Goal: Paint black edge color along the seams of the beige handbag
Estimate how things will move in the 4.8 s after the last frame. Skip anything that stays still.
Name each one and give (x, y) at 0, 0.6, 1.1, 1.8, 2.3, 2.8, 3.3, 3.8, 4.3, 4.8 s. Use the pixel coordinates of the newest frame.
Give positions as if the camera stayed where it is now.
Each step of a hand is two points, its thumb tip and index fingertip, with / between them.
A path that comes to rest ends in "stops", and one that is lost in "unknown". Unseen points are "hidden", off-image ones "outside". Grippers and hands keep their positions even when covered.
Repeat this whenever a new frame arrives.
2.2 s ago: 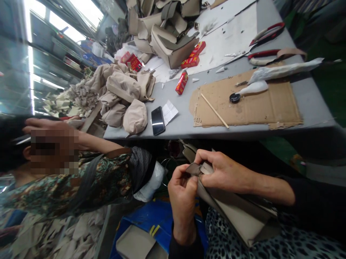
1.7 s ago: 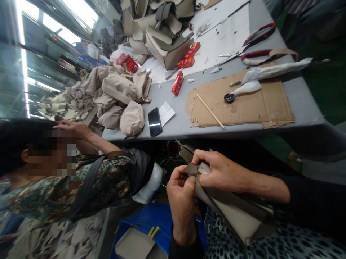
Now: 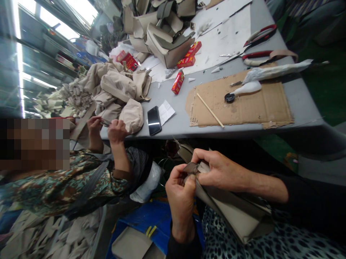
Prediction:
beige leather handbag: (229, 205) (229, 205) (228, 205) (225, 203) (223, 202) (224, 201) (224, 201) (224, 200) (224, 201) (210, 192)
left hand: (192, 174)/(190, 168) (193, 174)/(190, 167) (192, 174)/(190, 167) (187, 175)/(183, 168) (186, 174)/(182, 167) (186, 175)/(182, 166) (187, 177)/(182, 167) (183, 177)/(179, 168) (183, 180)/(180, 172) (176, 185)/(176, 178)
right hand: (198, 178)/(197, 171) (197, 178)/(197, 171) (197, 178)/(197, 170) (197, 171)/(191, 172) (195, 170)/(191, 171) (196, 170)/(192, 171) (195, 169)/(193, 171) (195, 169)/(193, 171) (195, 169)/(191, 171) (185, 168)/(179, 167)

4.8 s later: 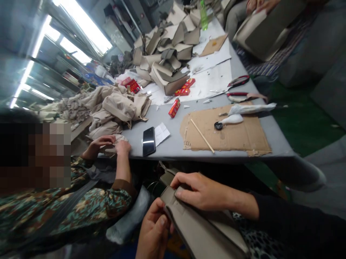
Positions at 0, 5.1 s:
beige leather handbag: (203, 224) (192, 203)
thin wooden stick: (202, 135) (255, 116)
left hand: (168, 214)/(168, 206) (156, 200)/(157, 190)
right hand: (178, 194)/(172, 192) (245, 119)/(241, 121)

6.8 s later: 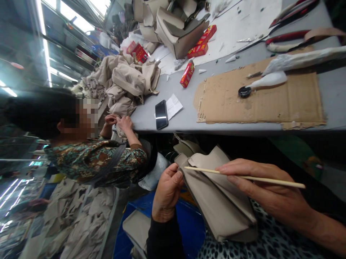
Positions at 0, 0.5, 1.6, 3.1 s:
beige leather handbag: (219, 194) (221, 196) (224, 196) (227, 196)
thin wooden stick: (243, 177) (239, 176) (238, 160) (250, 172)
left hand: (184, 172)/(186, 169) (186, 171)/(187, 171) (188, 168)/(184, 173) (191, 166)/(188, 167)
right hand: (230, 179)/(220, 176) (228, 179)/(217, 176) (223, 163)/(218, 163) (237, 180)/(223, 182)

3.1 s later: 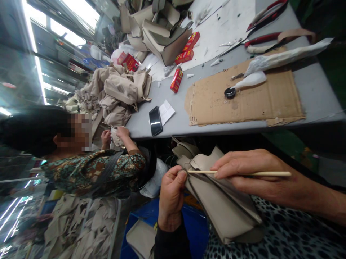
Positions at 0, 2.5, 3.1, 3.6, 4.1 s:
beige leather handbag: (223, 198) (209, 176) (207, 176) (206, 176) (215, 197)
thin wooden stick: (238, 173) (289, 122) (282, 81) (222, 107) (207, 106)
right hand: (227, 181)/(214, 185) (270, 123)/(259, 117) (264, 86)/(258, 85) (226, 109)/(211, 106) (207, 114)/(197, 112)

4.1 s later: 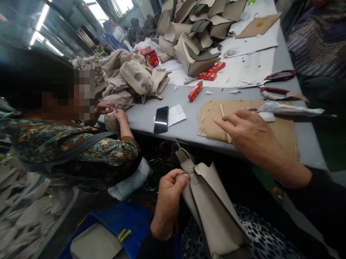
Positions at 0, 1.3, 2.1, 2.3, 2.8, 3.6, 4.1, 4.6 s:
beige leather handbag: (214, 210) (224, 216) (227, 215) (227, 215) (227, 215) (227, 214) (228, 215) (226, 207)
left hand: (189, 174)/(188, 179) (194, 179)/(191, 181) (195, 175)/(195, 176) (194, 175)/(195, 176) (194, 175)/(195, 177) (195, 175)/(195, 178) (196, 175)/(195, 179) (207, 170)/(204, 178)
right hand: (224, 129)/(214, 125) (205, 173)/(198, 170) (208, 172)/(200, 169) (207, 172)/(199, 169) (207, 171)/(199, 168) (208, 172)/(200, 168) (208, 171)/(201, 167) (213, 166)/(207, 163)

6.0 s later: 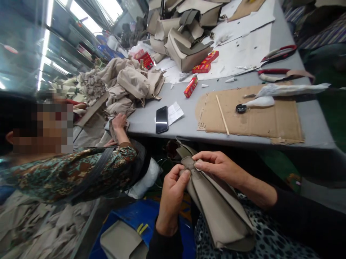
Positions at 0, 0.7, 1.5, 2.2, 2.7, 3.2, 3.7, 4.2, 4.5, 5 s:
beige leather handbag: (217, 203) (220, 202) (220, 203) (224, 202) (228, 205) (233, 205) (239, 199) (236, 201) (234, 202) (228, 202)
left hand: (189, 171)/(189, 175) (189, 169)/(189, 171) (191, 170)/(190, 167) (193, 171)/(190, 173) (201, 174)/(198, 176) (206, 178)/(206, 181) (219, 185)/(215, 178) (218, 187)/(213, 179) (216, 186)/(212, 179) (213, 187)/(211, 183)
right hand: (195, 165)/(191, 164) (197, 164)/(192, 162) (196, 166)/(191, 163) (198, 172)/(193, 164) (204, 173)/(200, 169) (209, 177)/(204, 171) (217, 175)/(212, 168) (216, 177)/(210, 170) (215, 178)/(208, 171) (210, 180)/(206, 172)

